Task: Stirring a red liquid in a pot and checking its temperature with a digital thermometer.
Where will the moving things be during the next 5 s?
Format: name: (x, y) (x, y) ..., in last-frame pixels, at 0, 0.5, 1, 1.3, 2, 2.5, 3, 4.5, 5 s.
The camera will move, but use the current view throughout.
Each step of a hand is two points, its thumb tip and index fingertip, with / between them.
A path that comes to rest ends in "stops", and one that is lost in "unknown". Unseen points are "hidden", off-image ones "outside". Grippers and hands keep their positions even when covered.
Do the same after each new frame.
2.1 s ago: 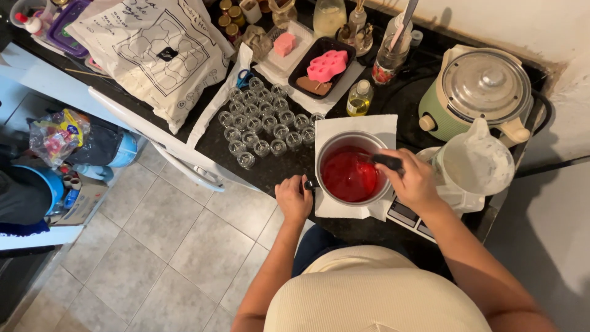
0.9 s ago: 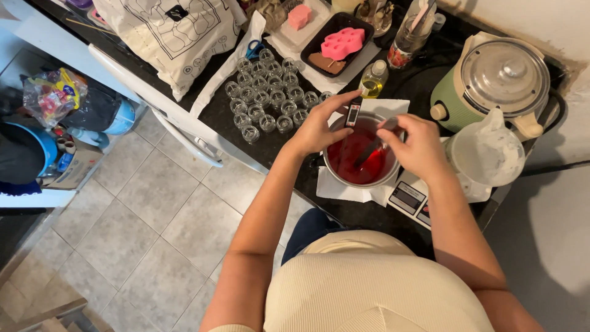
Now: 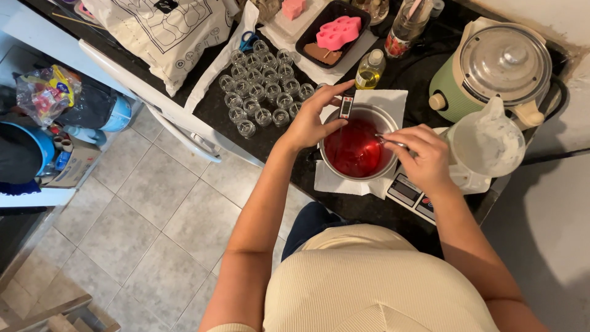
metal table knife: (385, 140) (379, 157) (384, 161) (383, 152) (383, 157) (376, 176) (389, 152) (390, 156) (391, 143)
right hand: (385, 142)/(385, 138) (387, 153)/(384, 151) (379, 165)/(379, 161) (394, 149)/(391, 147) (386, 149)/(386, 148) (369, 176)/(369, 171) (387, 153)/(389, 149) (387, 158)/(387, 156) (396, 144)/(396, 143)

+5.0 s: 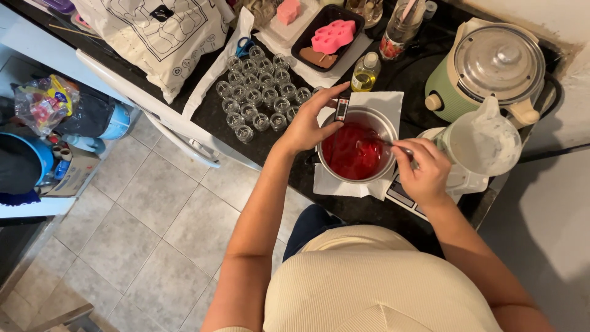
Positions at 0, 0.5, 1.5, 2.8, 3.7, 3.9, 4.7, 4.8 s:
metal table knife: (389, 145) (385, 159) (375, 135) (378, 137) (401, 125) (393, 127) (385, 131) (384, 139)
right hand: (394, 145)/(394, 144) (389, 157)/(389, 157) (374, 131)/(381, 127) (379, 132)/(386, 127) (425, 99)/(420, 110) (402, 112)/(404, 118) (388, 128)/(386, 128) (384, 139)/(382, 136)

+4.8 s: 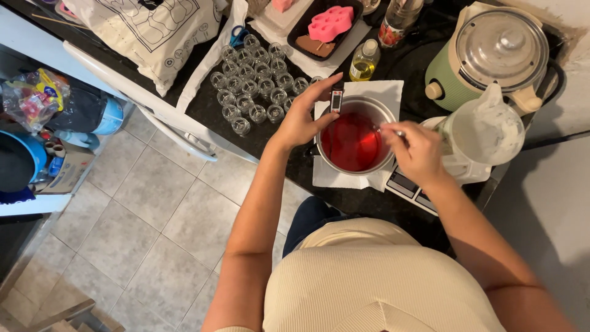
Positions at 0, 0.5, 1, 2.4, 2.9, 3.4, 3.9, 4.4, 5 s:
black digital probe thermometer: (336, 102) (336, 102) (338, 102) (375, 146) (388, 135) (378, 150) (362, 166) (373, 141) (383, 133)
metal table knife: (383, 130) (387, 136) (378, 161) (358, 142) (372, 134) (361, 151) (349, 166) (357, 139) (367, 132)
left hand: (338, 114)/(340, 75) (339, 115)/(341, 74) (339, 118)/(341, 74) (295, 142)/(296, 138) (297, 144)/(297, 144) stops
right hand: (384, 130)/(382, 127) (391, 134)/(388, 133) (381, 153)/(381, 154) (372, 150)/(378, 142) (388, 140)/(395, 129) (376, 155)/(380, 147) (362, 173)/(364, 159) (370, 149)/(375, 138) (382, 140)/(386, 129)

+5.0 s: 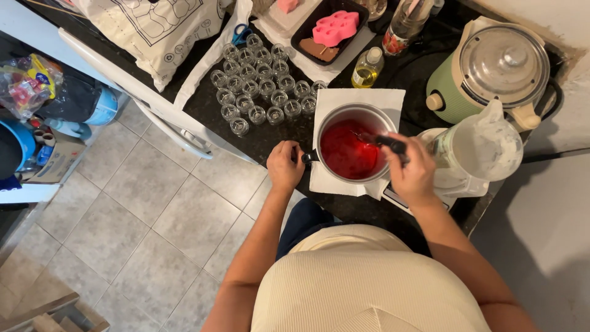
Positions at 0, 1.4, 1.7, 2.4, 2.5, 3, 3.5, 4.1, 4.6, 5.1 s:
black digital probe thermometer: (385, 141) (382, 146) (381, 157) (395, 146) (397, 139) (386, 157) (363, 156) (357, 163) (381, 129) (357, 120)
metal table knife: (369, 139) (364, 150) (363, 163) (376, 150) (381, 143) (365, 160) (347, 156) (345, 158) (362, 142) (352, 146)
left hand: (297, 148)/(297, 147) (367, 230)/(367, 209) (403, 200)/(400, 173) (319, 165)/(315, 138) (316, 160)/(315, 140) (313, 158)/(313, 141) (312, 159)/(313, 140) (312, 159)/(313, 140) (323, 137)/(323, 112) (369, 102)/(380, 91)
right hand: (383, 148)/(388, 138) (384, 147)/(388, 138) (385, 160)/(387, 150) (396, 151)/(400, 142) (398, 142)/(402, 133) (385, 161)/(388, 151) (361, 162)/(364, 150) (357, 169)/(359, 155) (380, 131)/(381, 123) (359, 125)/(361, 119)

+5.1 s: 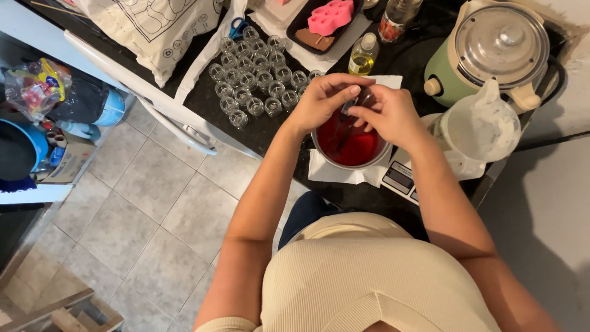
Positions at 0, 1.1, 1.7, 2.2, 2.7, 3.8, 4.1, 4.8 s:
black digital probe thermometer: (349, 105) (332, 95) (333, 93) (330, 91) stops
metal table knife: (347, 132) (381, 105) (385, 141) (374, 117) (383, 110) (367, 143) (384, 119) (364, 140)
left hand: (360, 86)/(370, 74) (336, 72)/(338, 60) (336, 69)/(338, 58) (333, 63)/(336, 55) stops
right hand: (352, 110)/(355, 105) (389, 87)/(386, 99) (390, 128)/(390, 138) (382, 105)/(377, 114) (392, 101)/(393, 108) (375, 125)/(376, 129) (387, 111)/(388, 112) (364, 143)/(363, 138)

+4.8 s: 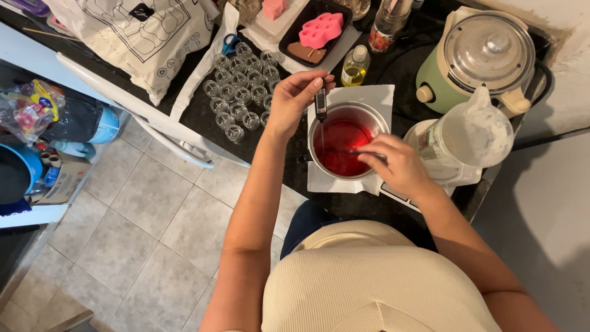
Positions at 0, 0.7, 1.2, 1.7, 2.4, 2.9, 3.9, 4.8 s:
metal table knife: (361, 152) (371, 164) (359, 158) (379, 158) (360, 158) (375, 149) (360, 167) (380, 145)
right hand: (361, 155)/(360, 149) (375, 163)/(381, 164) (359, 160)/(361, 157) (374, 157)/(380, 158) (360, 159)/(364, 160) (369, 152)/(374, 153) (362, 167)/(367, 168) (381, 148)/(386, 151)

